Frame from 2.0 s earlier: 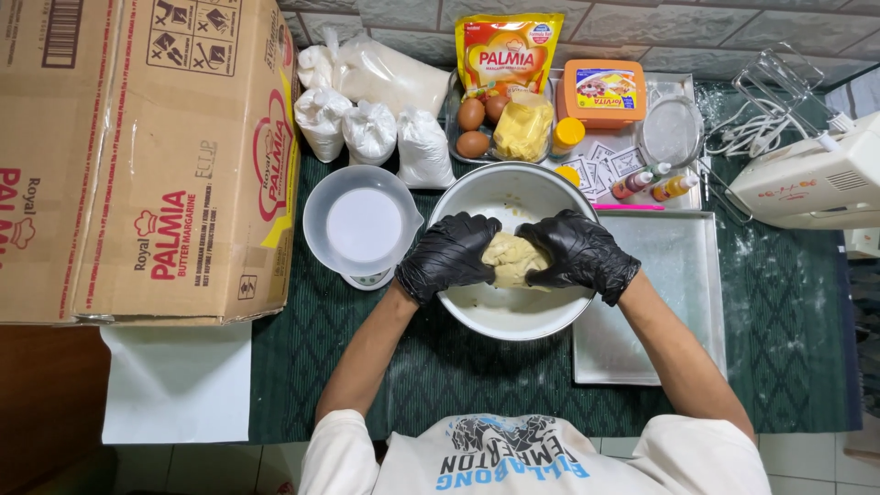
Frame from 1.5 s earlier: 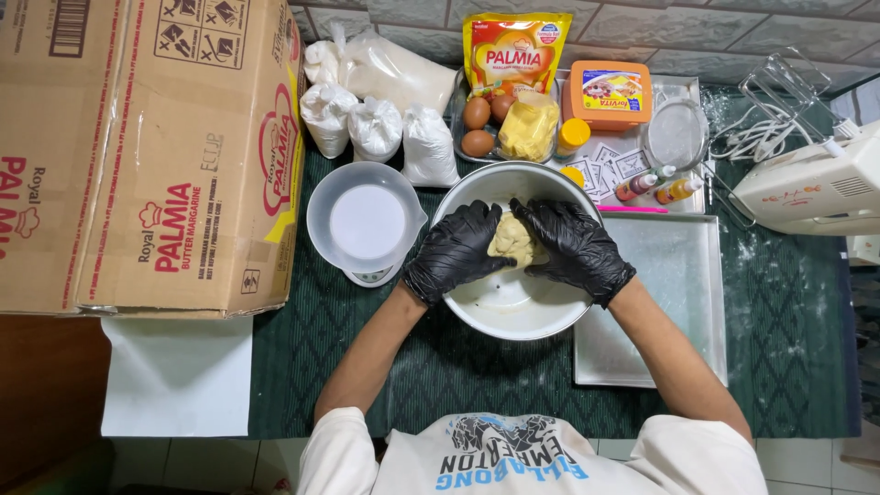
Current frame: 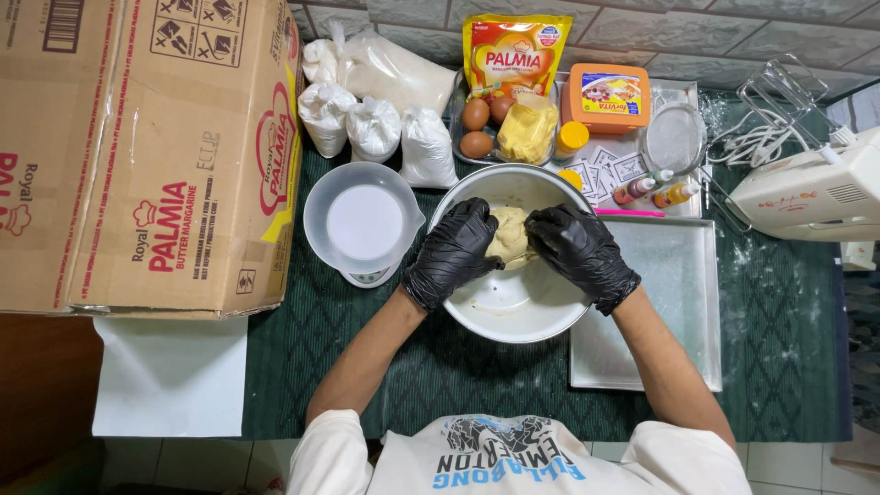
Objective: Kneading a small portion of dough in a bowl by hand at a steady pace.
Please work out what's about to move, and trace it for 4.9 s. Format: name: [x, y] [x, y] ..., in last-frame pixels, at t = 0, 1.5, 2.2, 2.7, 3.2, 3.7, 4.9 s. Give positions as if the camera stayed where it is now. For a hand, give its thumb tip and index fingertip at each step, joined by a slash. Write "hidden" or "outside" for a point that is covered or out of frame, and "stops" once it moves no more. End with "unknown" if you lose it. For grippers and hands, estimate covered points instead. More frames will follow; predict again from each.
pale yellow dough: [510, 237] [517, 267] [510, 238] [514, 247] [512, 241] stops
left hand: [499, 260]/[493, 228] [508, 282]/[502, 241] [497, 283]/[498, 212] [493, 254]/[504, 227] [496, 234]/[497, 203] [505, 253]/[503, 195] [493, 263]/[506, 206]
right hand: [533, 241]/[536, 231] [531, 279]/[527, 243] [522, 269]/[522, 219] [528, 264]/[524, 226] [527, 252]/[528, 212] [529, 263]/[521, 203] [529, 242]/[528, 215]

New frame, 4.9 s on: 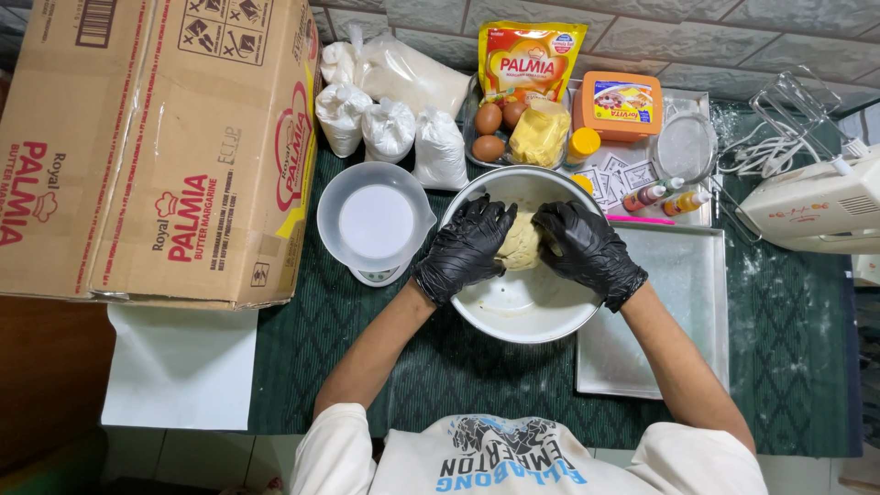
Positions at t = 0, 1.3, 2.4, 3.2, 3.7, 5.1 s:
pale yellow dough: [520, 241] [519, 242] [517, 245] [521, 245] [525, 266] [534, 241]
left hand: [501, 265]/[515, 209] [515, 222]/[502, 226] [509, 238]/[498, 237] [516, 255]/[508, 216] [504, 277]/[512, 242] [516, 266]/[527, 213]
right hand: [538, 246]/[537, 219] [517, 238]/[525, 230] [532, 234]/[534, 227] [534, 259]/[530, 214] [542, 277]/[535, 244] [537, 260]/[539, 224]

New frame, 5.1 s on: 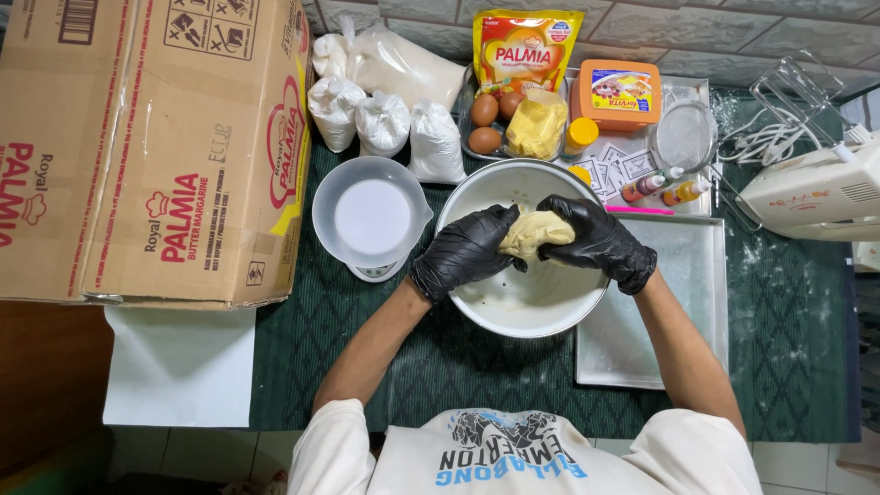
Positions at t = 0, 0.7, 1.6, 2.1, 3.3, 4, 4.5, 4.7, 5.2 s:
left hand: [513, 259]/[522, 206] [523, 277]/[524, 217] [523, 256]/[524, 190] [519, 260]/[521, 204] [514, 258]/[519, 202] [512, 240]/[516, 211] stops
right hand: [534, 254]/[535, 217] [536, 225]/[546, 234] [540, 222]/[539, 206] [549, 214]/[544, 200] [544, 218]/[544, 196] [537, 228]/[545, 193] [541, 221]/[537, 195] [529, 239]/[536, 188] [528, 252]/[539, 204]

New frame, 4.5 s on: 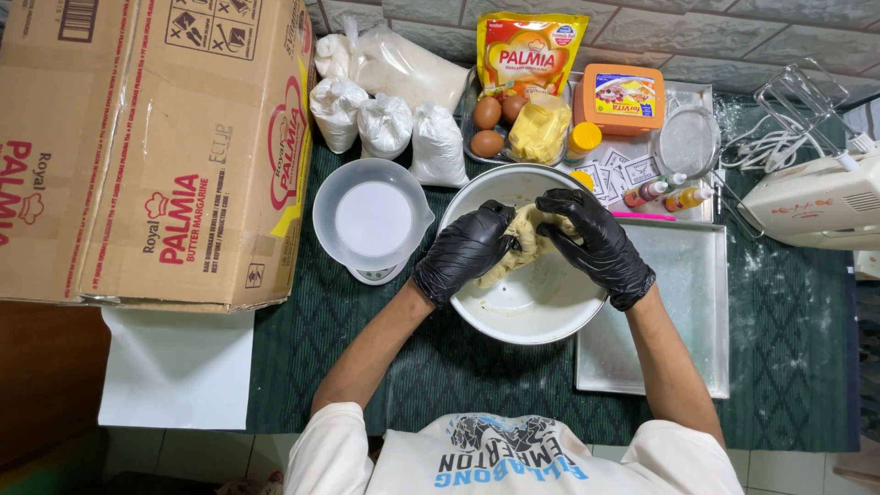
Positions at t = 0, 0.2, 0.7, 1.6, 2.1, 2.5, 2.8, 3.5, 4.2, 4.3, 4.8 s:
left hand: [513, 238]/[517, 212] [513, 239]/[518, 212] [514, 239]/[517, 212] [521, 224]/[513, 209] [518, 273]/[516, 212] [513, 245]/[517, 210] [506, 221]/[506, 202] [514, 223]/[506, 218] [518, 272]/[518, 221] [525, 270]/[526, 217] [525, 262]/[516, 211]
right hand: [545, 226]/[541, 200] [533, 244]/[541, 192] [531, 256]/[543, 208] [529, 263]/[532, 206] [526, 243]/[533, 209] [537, 265]/[531, 209] [537, 266]/[532, 210] [536, 263]/[539, 220] [543, 266]/[542, 229] [541, 265]/[543, 227] [537, 255]/[535, 204]

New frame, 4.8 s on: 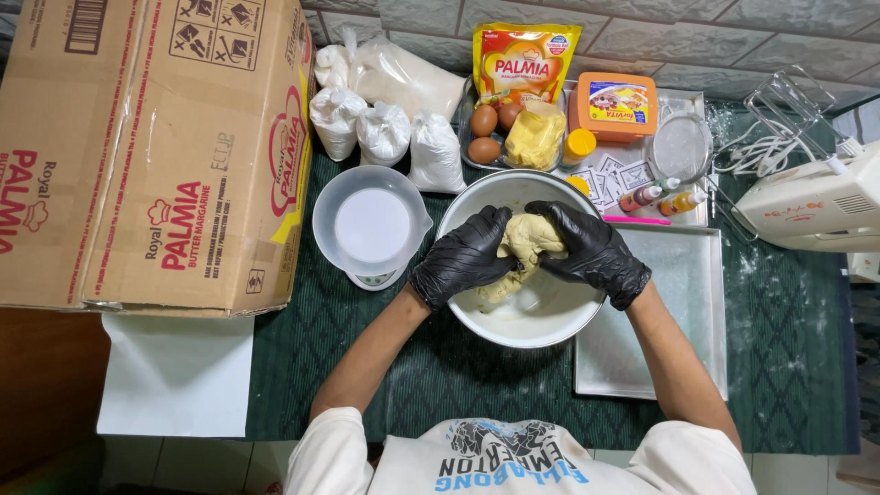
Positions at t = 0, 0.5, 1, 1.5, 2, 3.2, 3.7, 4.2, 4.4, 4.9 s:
pale yellow dough: [524, 247] [518, 253] [508, 261] [514, 257] [509, 257] [511, 260] [512, 258] [513, 257] [510, 258] [529, 251]
left hand: [523, 265]/[513, 215] [513, 268]/[506, 227] [510, 233]/[507, 220] [511, 249]/[512, 208] [501, 237]/[510, 208] [508, 233]/[497, 239] [505, 248]/[508, 208] [506, 243]/[510, 207] [514, 239]/[507, 208] [524, 275]/[521, 224]
right hand: [534, 258]/[532, 208] [537, 257]/[543, 221] [534, 255]/[542, 224] [536, 254]/[541, 227] [535, 258]/[541, 217] [535, 259]/[538, 219] [535, 256]/[538, 221] [534, 255]/[536, 220] [535, 249]/[539, 212] [551, 248]/[545, 225]

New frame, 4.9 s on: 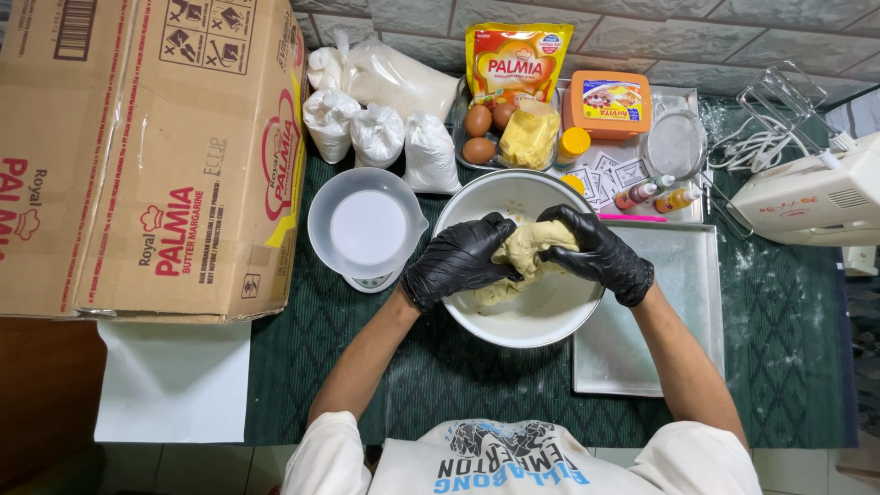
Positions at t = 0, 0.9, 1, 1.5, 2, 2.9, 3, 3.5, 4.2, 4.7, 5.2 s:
pale yellow dough: [524, 252] [506, 258] [509, 256] [510, 258] [510, 259] [511, 237] stops
left hand: [519, 275]/[515, 224] [493, 249]/[500, 203] [497, 252]/[503, 206] [480, 249]/[481, 209] [487, 264]/[500, 222] [503, 268]/[505, 224] [502, 270]/[501, 238] [499, 272]/[500, 251] [506, 263]/[503, 236] [501, 268]/[509, 239] [498, 270]/[505, 246]
right hand: [546, 248]/[540, 225] [523, 284]/[523, 252] [525, 285]/[528, 253] [515, 278]/[529, 240] [508, 290]/[517, 243] [525, 273]/[535, 237] [521, 266]/[531, 238] [522, 248]/[520, 234] [519, 248]/[528, 237] [523, 248]/[528, 230] [524, 246]/[526, 224]

